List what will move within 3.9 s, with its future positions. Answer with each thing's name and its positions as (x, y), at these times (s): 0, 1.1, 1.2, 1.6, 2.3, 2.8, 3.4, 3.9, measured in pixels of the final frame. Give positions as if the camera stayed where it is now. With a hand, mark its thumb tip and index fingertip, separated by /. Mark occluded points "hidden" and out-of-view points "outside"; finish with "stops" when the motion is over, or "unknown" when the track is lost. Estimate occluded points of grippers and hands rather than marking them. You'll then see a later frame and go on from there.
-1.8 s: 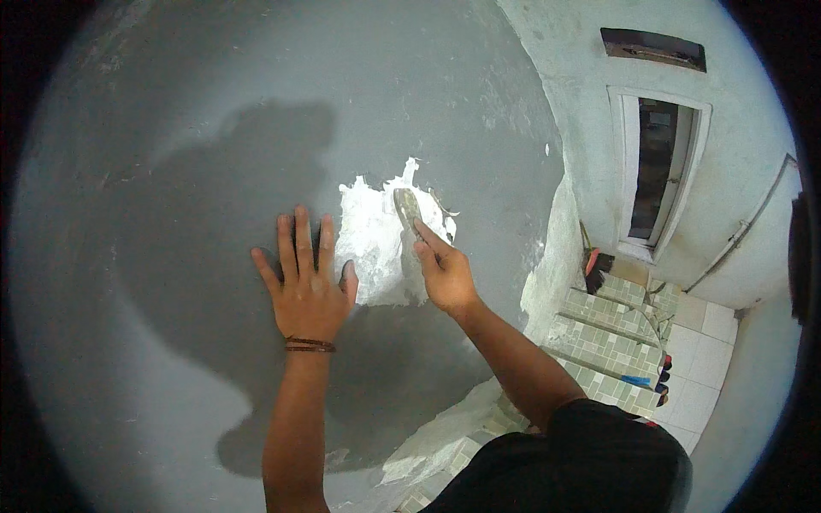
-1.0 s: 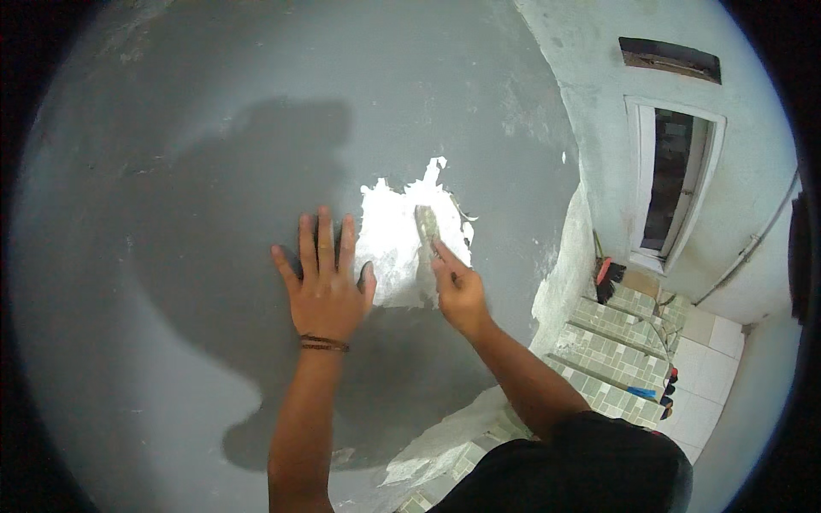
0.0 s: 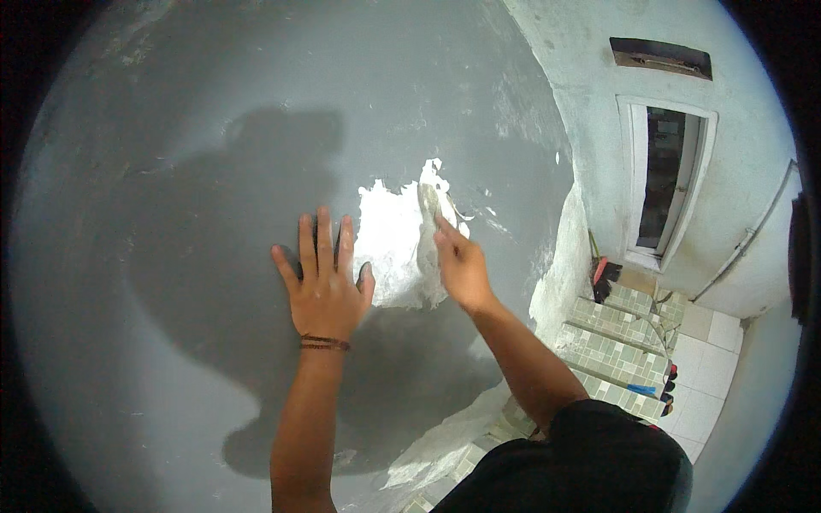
metal paint scraper: (434, 214) (436, 221) (435, 227) (436, 223) (439, 209) (433, 251) (443, 217) (439, 232)
right hand: (439, 239)/(442, 218) (438, 250)/(442, 231) (437, 253)/(441, 231) (439, 240)/(443, 218) (441, 235)/(441, 216) (437, 261)/(437, 241) (444, 244)/(447, 224) (443, 244)/(448, 217)

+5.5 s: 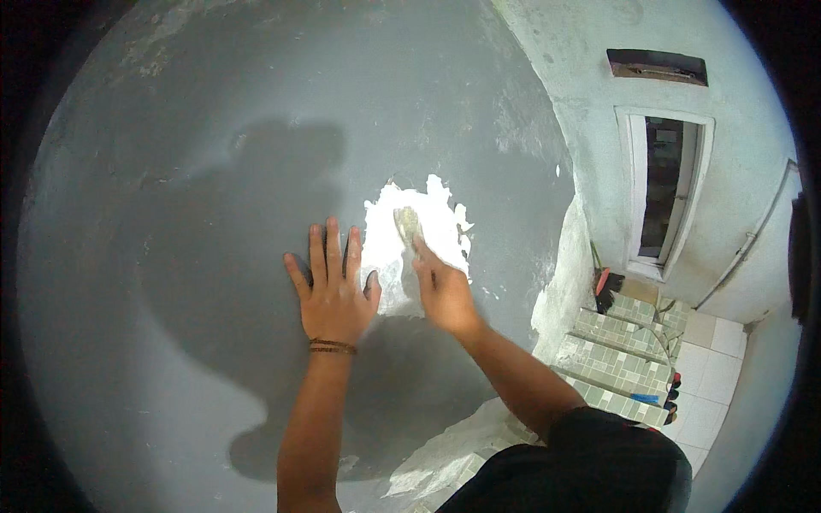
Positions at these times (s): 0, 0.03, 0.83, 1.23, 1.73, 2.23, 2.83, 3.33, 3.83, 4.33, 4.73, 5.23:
metal paint scraper: (412, 237) (413, 227) (422, 209) (417, 209) (410, 211) (422, 168) (465, 243) (472, 229) (584, 329) (644, 394) (595, 350) (541, 302)
right hand: (417, 249)/(418, 224) (418, 243)/(419, 219) (425, 225)/(427, 206) (423, 222)/(424, 199) (417, 234)/(416, 211) (426, 193)/(429, 174) (463, 270)/(466, 254) (474, 245)/(471, 233) (636, 421)/(638, 419) (633, 402)/(637, 390) (592, 363)/(592, 339) (546, 320)/(546, 289)

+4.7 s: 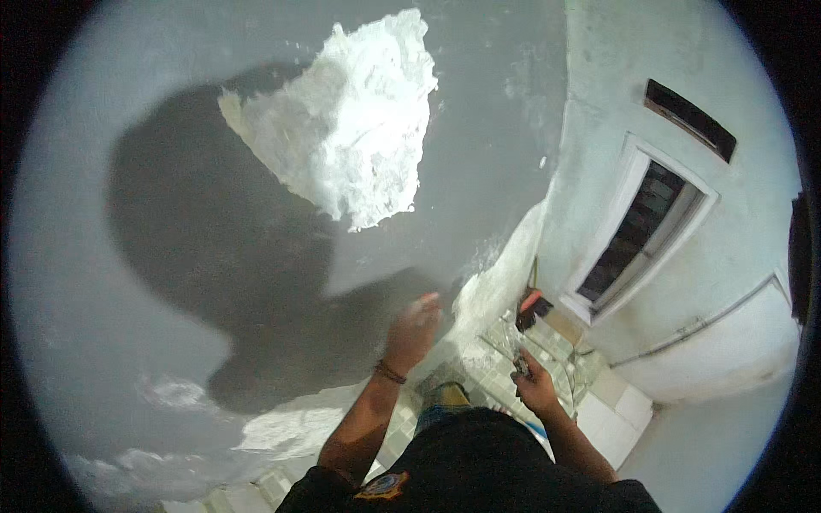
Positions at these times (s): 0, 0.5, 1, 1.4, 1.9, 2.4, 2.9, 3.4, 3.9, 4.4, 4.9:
metal paint scraper: (521, 363) (486, 277) (401, 243) (399, 249) (402, 238) (398, 250) (405, 223) (405, 233) (405, 233) (411, 202) (407, 218)
left hand: (436, 319)/(435, 300) (464, 297)/(481, 289) (408, 288)/(415, 293) (419, 297)/(416, 289) (423, 301)/(419, 287) (424, 301)/(416, 287) (424, 297)/(418, 276) (428, 292)/(421, 273) (421, 280)/(419, 273) (427, 273)/(419, 263) (410, 253)/(422, 259)
right hand: (514, 376)/(520, 350) (486, 301)/(500, 263) (396, 244)/(411, 207) (394, 251)/(406, 218) (396, 247)/(409, 214) (393, 242)/(409, 207) (399, 228)/(413, 197) (396, 237)/(411, 205) (401, 226)/(415, 197) (404, 217)/(417, 190) (404, 210)/(416, 184)

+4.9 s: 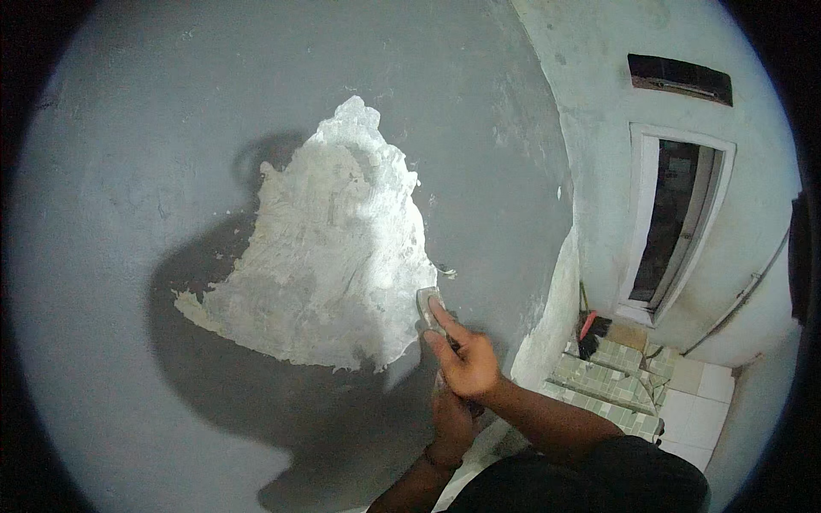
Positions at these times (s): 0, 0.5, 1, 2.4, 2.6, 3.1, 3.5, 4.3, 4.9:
metal paint scraper: (436, 328) (431, 295) (432, 313) (428, 286) (427, 292) (431, 301) (422, 294) (425, 287) (426, 281)
left hand: (450, 363)/(465, 361) (464, 358)/(466, 348) (454, 348)/(461, 339) (432, 332)/(457, 327) (431, 329)/(456, 321) (431, 341)/(456, 330) (441, 340)/(455, 324) (428, 333)/(455, 332) (426, 322)/(454, 319)
right hand: (430, 325)/(436, 289) (428, 322)/(433, 286) (426, 308)/(430, 267) (423, 291)/(428, 251) (422, 291)/(425, 253) (421, 321)/(434, 257) (415, 314)/(423, 252) (416, 304)/(425, 246) (419, 298)/(423, 244)

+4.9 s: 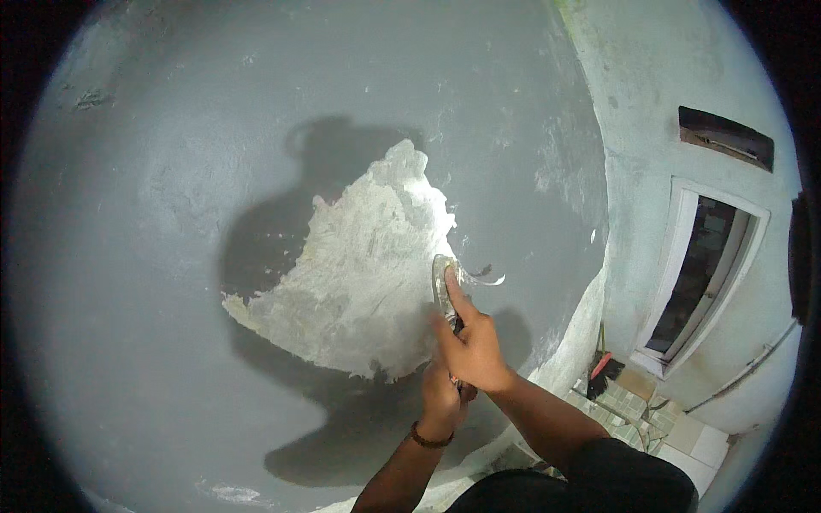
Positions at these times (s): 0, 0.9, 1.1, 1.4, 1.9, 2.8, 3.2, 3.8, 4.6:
metal paint scraper: (449, 312) (446, 308) (444, 307) (445, 308) (440, 309) (441, 279) (444, 292) (447, 283) (438, 290)
left hand: (442, 349)/(468, 350) (439, 351)/(457, 360) (441, 349)/(458, 357) (432, 343)/(457, 353) (428, 336)/(451, 344) (431, 324)/(457, 329) (429, 321)/(461, 330) (431, 307)/(461, 318) (424, 336)/(453, 334)
right hand: (440, 327)/(452, 278) (433, 324)/(446, 277) (432, 314)/(447, 264) (430, 311)/(447, 263) (427, 308)/(444, 259) (429, 293)/(442, 240) (429, 289)/(440, 240) (430, 272)/(443, 221) (427, 300)/(440, 241)

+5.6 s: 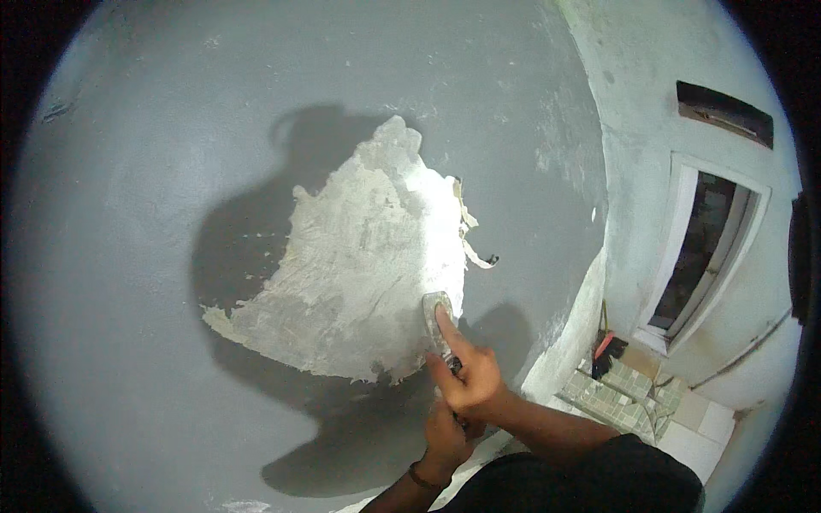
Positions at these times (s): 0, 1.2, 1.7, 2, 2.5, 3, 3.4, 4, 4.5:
metal paint scraper: (446, 351) (453, 310) (456, 293) (440, 310) (427, 333) (484, 384) (469, 453) (520, 413) (544, 417)
left hand: (443, 371)/(469, 369) (442, 354)/(473, 371) (444, 344)/(476, 359) (429, 359)/(454, 344) (421, 370)/(449, 358) (475, 406)/(484, 411) (478, 456)/(466, 450) (522, 417)/(516, 410) (554, 394)/(550, 397)
right hand: (429, 350)/(442, 291) (442, 320)/(453, 275) (442, 304)/(457, 258) (425, 323)/(441, 273) (418, 342)/(432, 285) (551, 409)/(566, 390) outside (688, 373)/(695, 372) (708, 237)/(722, 236)

